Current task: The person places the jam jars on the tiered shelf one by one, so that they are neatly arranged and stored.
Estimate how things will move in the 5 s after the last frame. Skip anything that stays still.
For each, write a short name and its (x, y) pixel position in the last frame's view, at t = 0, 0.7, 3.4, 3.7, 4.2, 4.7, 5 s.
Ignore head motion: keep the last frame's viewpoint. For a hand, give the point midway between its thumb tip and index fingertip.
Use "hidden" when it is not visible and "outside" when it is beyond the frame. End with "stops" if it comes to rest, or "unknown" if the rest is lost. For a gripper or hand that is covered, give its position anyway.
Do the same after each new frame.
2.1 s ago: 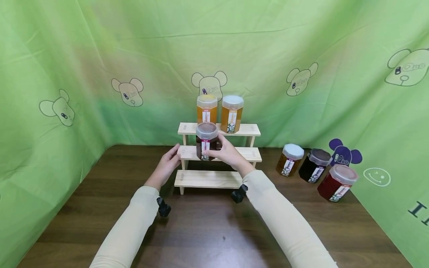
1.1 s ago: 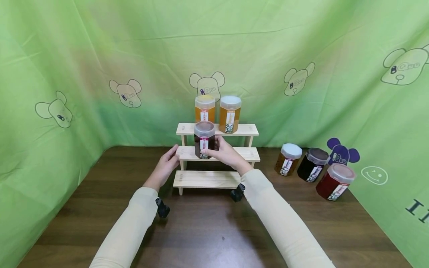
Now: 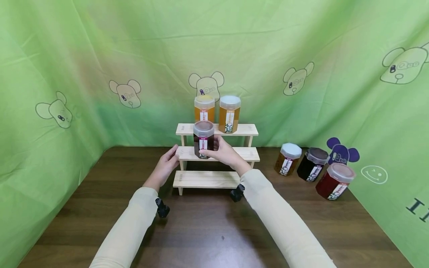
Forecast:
red jam jar: (335, 182) (335, 182) hidden (335, 182) (335, 182) (337, 176) (337, 172)
right hand: (217, 144) (231, 147) unknown

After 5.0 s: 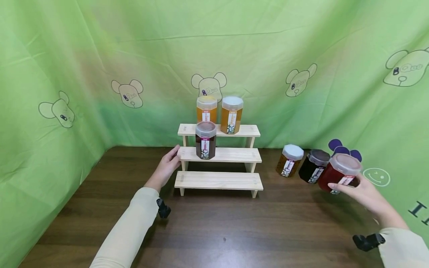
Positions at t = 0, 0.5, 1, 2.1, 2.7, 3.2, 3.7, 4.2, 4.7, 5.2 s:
red jam jar: (339, 173) (326, 166) (306, 157) (257, 145) (238, 144) (233, 143) (232, 142) stops
right hand: (348, 175) (335, 168) (314, 159) (265, 146) (248, 146) (244, 146) stops

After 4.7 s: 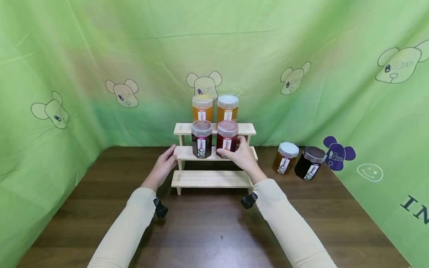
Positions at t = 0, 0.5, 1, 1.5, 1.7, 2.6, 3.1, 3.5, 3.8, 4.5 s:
right hand: (238, 143) (239, 144) (241, 146) (252, 148) (263, 144) (297, 136) (300, 143) (300, 149) (293, 161) (291, 163)

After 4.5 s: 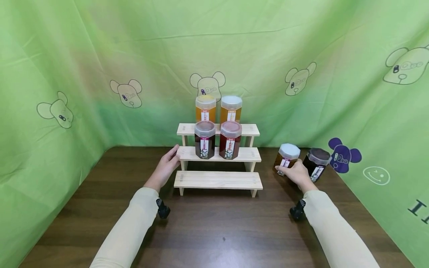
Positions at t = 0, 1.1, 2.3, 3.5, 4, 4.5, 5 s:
amber jam jar with pale lid: (286, 159) (287, 157) (283, 151) (234, 166) (217, 170) (207, 169) (205, 169)
right hand: (295, 164) (296, 160) (292, 152) (241, 166) (226, 170) (218, 169) (215, 168)

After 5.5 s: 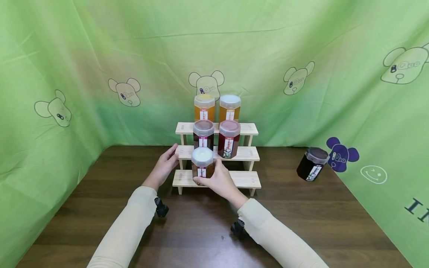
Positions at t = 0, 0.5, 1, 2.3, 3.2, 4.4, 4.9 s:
right hand: (213, 167) (213, 168) (213, 167) (227, 170) (272, 164) (327, 172) (322, 169)

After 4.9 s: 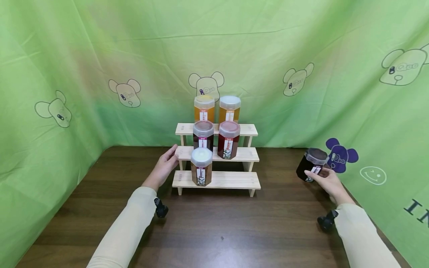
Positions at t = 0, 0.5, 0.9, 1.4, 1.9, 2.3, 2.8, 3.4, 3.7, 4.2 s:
black jam jar: (312, 165) (311, 165) (311, 165) (310, 166) (311, 168) (311, 167) (308, 162) (294, 161) (283, 162) (260, 166)
right hand: (322, 170) (319, 167) (318, 167) (315, 169) (316, 170) (317, 167) (315, 162) (302, 161) (292, 161) (268, 165)

